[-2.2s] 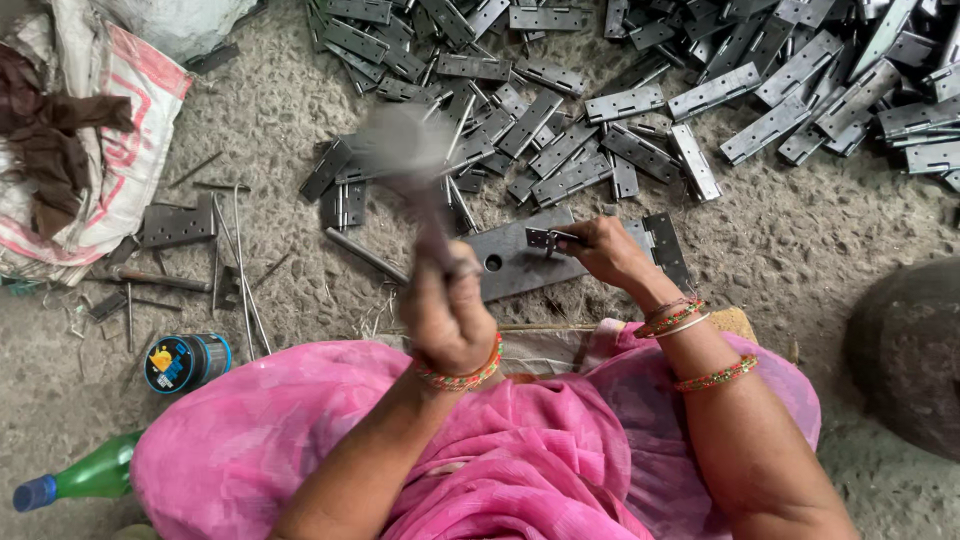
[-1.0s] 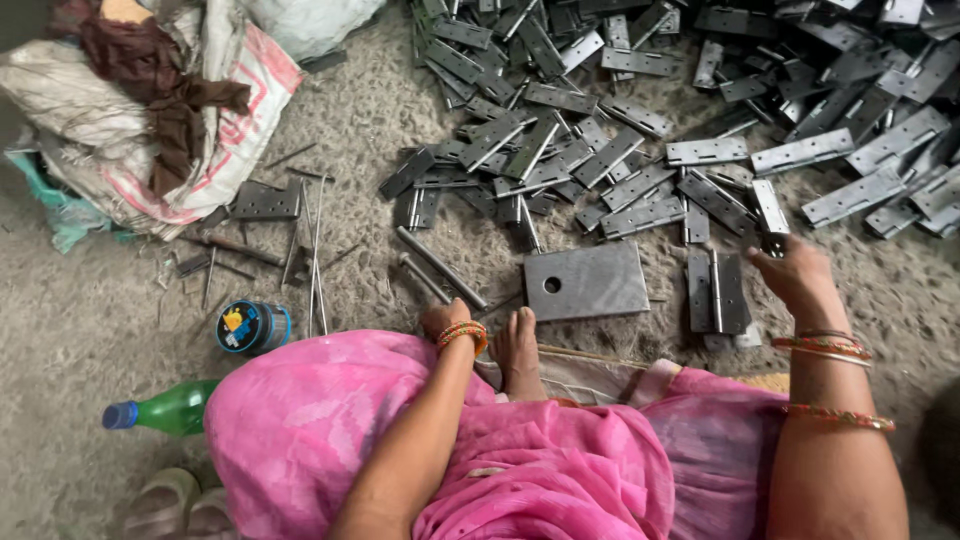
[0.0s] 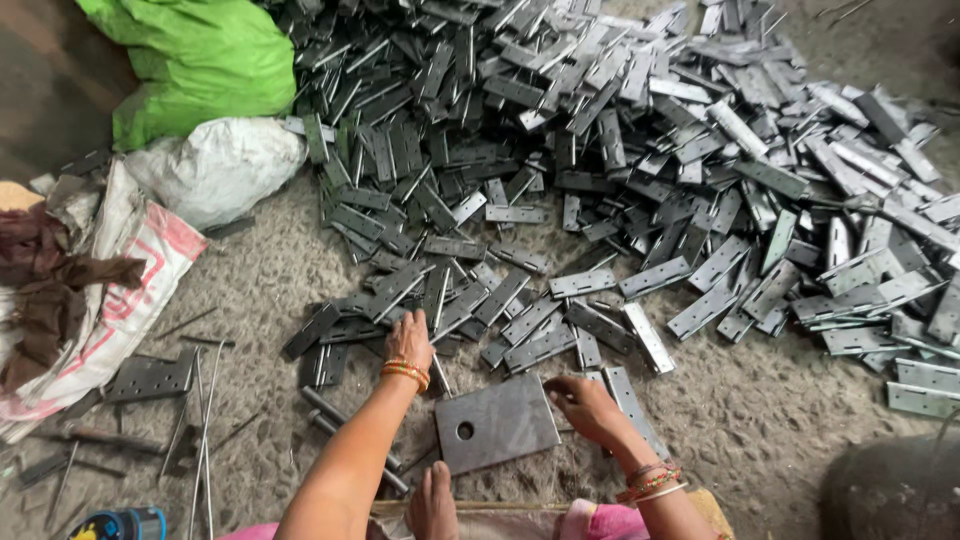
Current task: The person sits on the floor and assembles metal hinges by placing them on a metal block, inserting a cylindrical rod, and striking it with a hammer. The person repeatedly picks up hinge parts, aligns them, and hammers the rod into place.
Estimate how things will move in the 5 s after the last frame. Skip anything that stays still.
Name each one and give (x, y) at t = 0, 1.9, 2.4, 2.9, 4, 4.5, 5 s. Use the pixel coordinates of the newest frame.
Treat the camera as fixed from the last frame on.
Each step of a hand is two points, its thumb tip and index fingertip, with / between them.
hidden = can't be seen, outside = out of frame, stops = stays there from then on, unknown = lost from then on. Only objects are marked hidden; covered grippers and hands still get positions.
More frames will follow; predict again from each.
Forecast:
steel hinge: (408, 307) hidden hidden hidden (532, 424) (563, 382) (534, 385)
left hand: (434, 346)/(423, 315) (460, 472)/(448, 419) (398, 526)/(390, 466) (439, 496)/(443, 440) (505, 421)/(522, 419) (422, 412)/(427, 416) (412, 441)/(396, 444)

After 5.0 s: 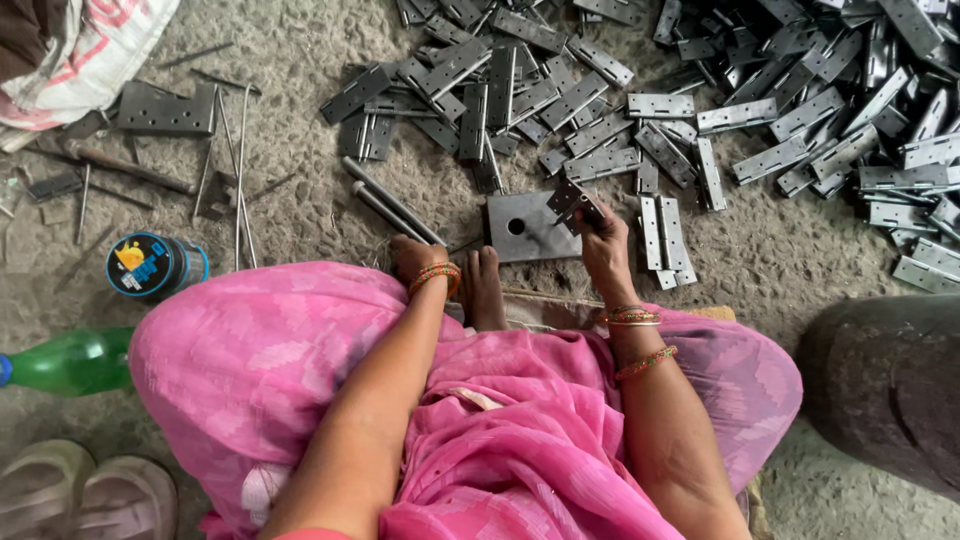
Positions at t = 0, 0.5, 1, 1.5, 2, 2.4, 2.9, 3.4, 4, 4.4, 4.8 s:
bolt-shaped steel hammer: (387, 216) (383, 176) (342, 9) (555, 182) (579, 201) (547, 102) (533, 178) (545, 195) (357, 221) (362, 208) (386, 222)
steel hinge: (574, 206) (584, 203) (583, 203) (583, 203) (577, 213) (576, 206) (575, 209) (577, 216) (608, 218) (683, 226) (698, 233)
left hand: (428, 242)/(411, 242) (395, 196)/(410, 204) (463, 180)/(477, 131) (521, 206)/(517, 197) (531, 221)/(531, 196) (504, 180)/(502, 158) (507, 205)/(504, 196) (510, 225)/(508, 215) (384, 242)/(393, 246) (410, 221)/(398, 213) (457, 222)/(455, 205)
right hand: (573, 202)/(569, 190) (562, 204)/(562, 177) (559, 206)/(559, 180) (558, 207)/(558, 182) (556, 209)/(555, 190) (558, 207)/(558, 185) (558, 208)/(560, 188) (558, 212)/(555, 190) (604, 189)/(614, 175) (675, 199)/(685, 186) (689, 197)/(694, 185)

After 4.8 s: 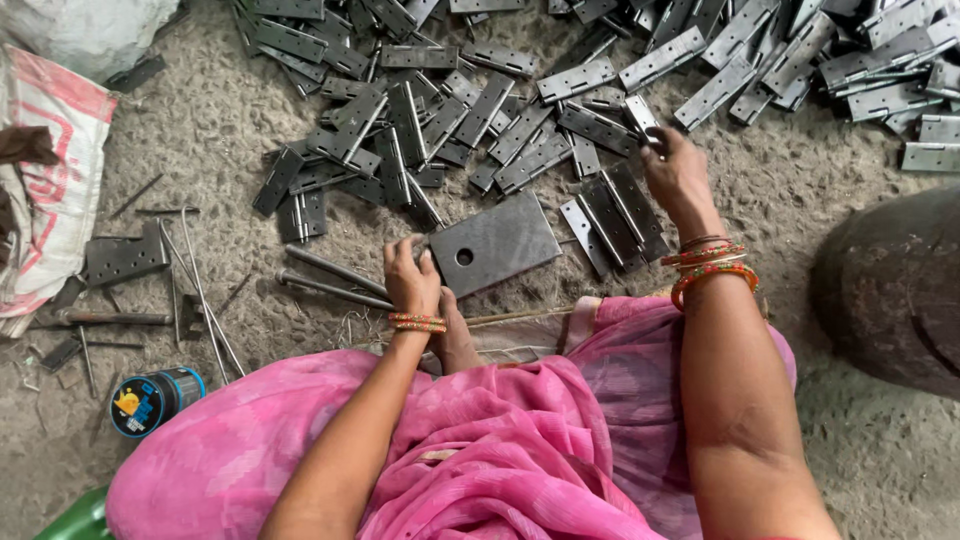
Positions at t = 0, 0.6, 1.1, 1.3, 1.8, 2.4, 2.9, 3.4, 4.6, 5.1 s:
steel hinge: (533, 164) (533, 164) (545, 160) (538, 160) (554, 194) (529, 196) (512, 217) (517, 199) (502, 223) (505, 222)
left hand: (425, 255)/(417, 239) (521, 185)/(510, 166) (520, 192)/(511, 170) (511, 186)/(509, 176) (541, 203)/(536, 188) (508, 214)/(502, 206) (498, 235)/(498, 210) (496, 221)/(498, 205) (490, 234)/(493, 220) (492, 237)/(488, 236)
right hand: (646, 150)/(649, 135) (641, 127)/(633, 115) (613, 134)/(611, 120) (610, 134)/(606, 123) (546, 162)/(540, 166) (519, 194)/(517, 195) (507, 227)/(497, 215) (585, 140)/(569, 120) (703, 86)/(698, 74) (621, 131)/(618, 106)

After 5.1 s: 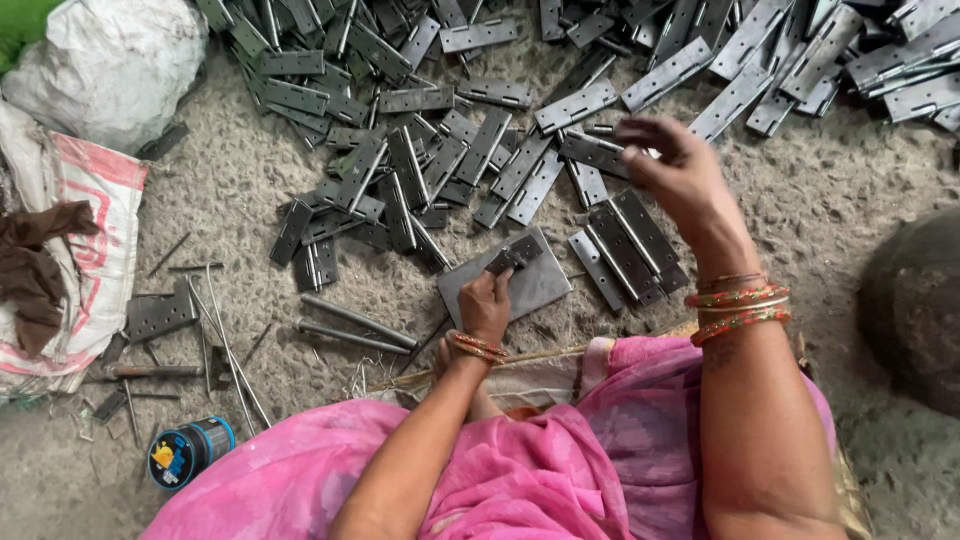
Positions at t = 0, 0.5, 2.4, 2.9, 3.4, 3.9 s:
steel hinge: (514, 255) (626, 246) hidden hidden hidden (638, 218)
left hand: (506, 266)/(503, 265) (597, 262)/(585, 246) outside outside (503, 279)/(477, 270) (556, 305)/(534, 285)
right hand: (625, 156)/(621, 129) (630, 214)/(619, 199) unknown

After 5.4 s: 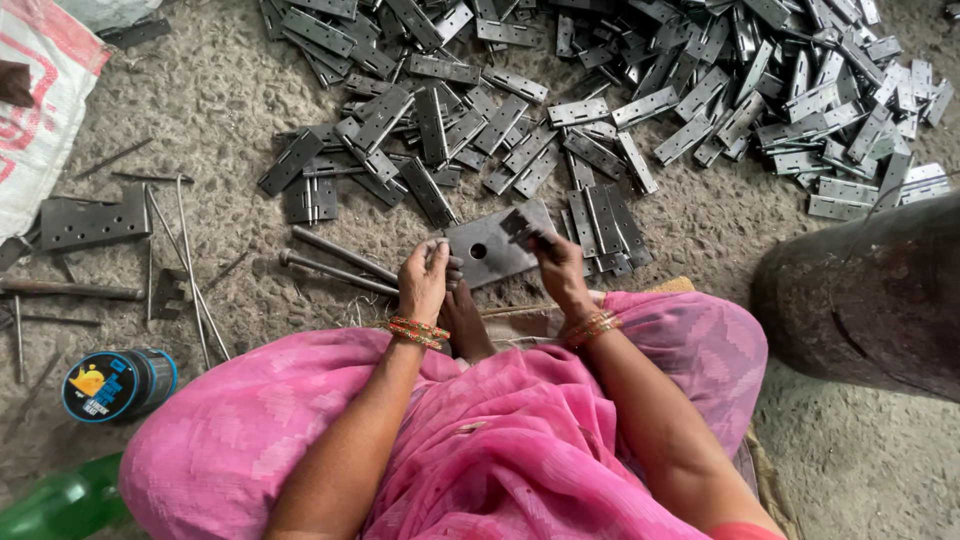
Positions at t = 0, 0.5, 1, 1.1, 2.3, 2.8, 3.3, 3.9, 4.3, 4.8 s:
steel hinge: hidden hidden hidden hidden (668, 211) (726, 279) (726, 279) (603, 250) (610, 241) (591, 248)
steel hinge: (606, 220) hidden hidden hidden (702, 192) hidden hidden hidden hidden hidden
steel hinge: (528, 225) (602, 213) (595, 229) (594, 228) (724, 176) hidden hidden hidden hidden hidden
left hand: (444, 243)/(450, 242) (434, 255)/(444, 257) (443, 275)/(447, 277) (446, 278)/(449, 279) (449, 266)/(450, 269) (447, 268)/(448, 271) (446, 269)/(447, 272) (457, 274)/(454, 276) (463, 281)/(459, 280) (462, 290)/(456, 287)
right hand: (524, 230)/(523, 213) (592, 195)/(595, 195) (582, 218)/(626, 193) (577, 231)/(633, 191) (708, 161)/(741, 154) outside outside (596, 260)/(596, 243) (599, 229)/(602, 218) (567, 246)/(599, 216)

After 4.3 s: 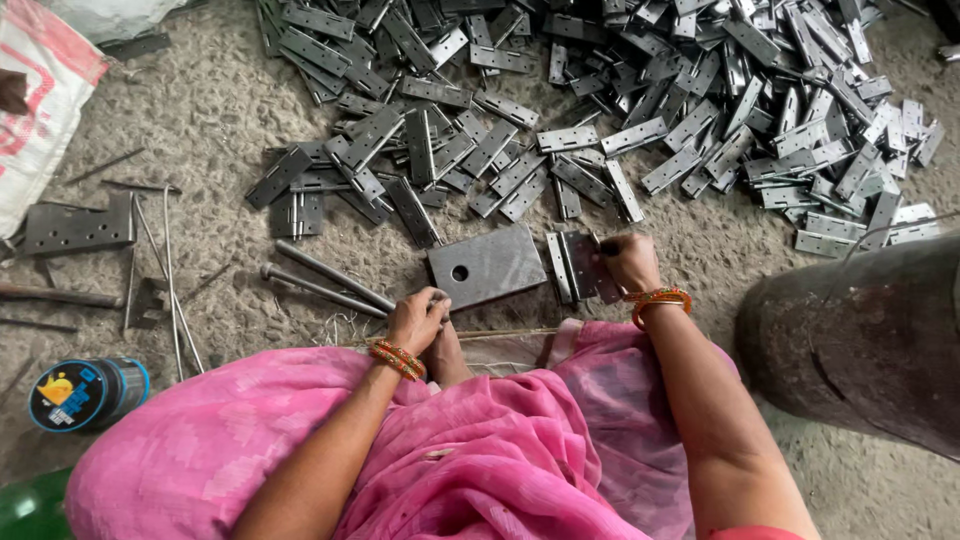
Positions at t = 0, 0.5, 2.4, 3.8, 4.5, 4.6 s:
steel hinge: hidden hidden hidden (451, 192) (367, 165) (385, 206)
left hand: (450, 299)/(447, 299) (449, 309)/(445, 305) (450, 290)/(448, 286) (478, 216)/(468, 194) (406, 213)/(393, 212) (417, 240)/(401, 236)
right hand: (588, 254)/(591, 243) (556, 268)/(590, 240) unknown

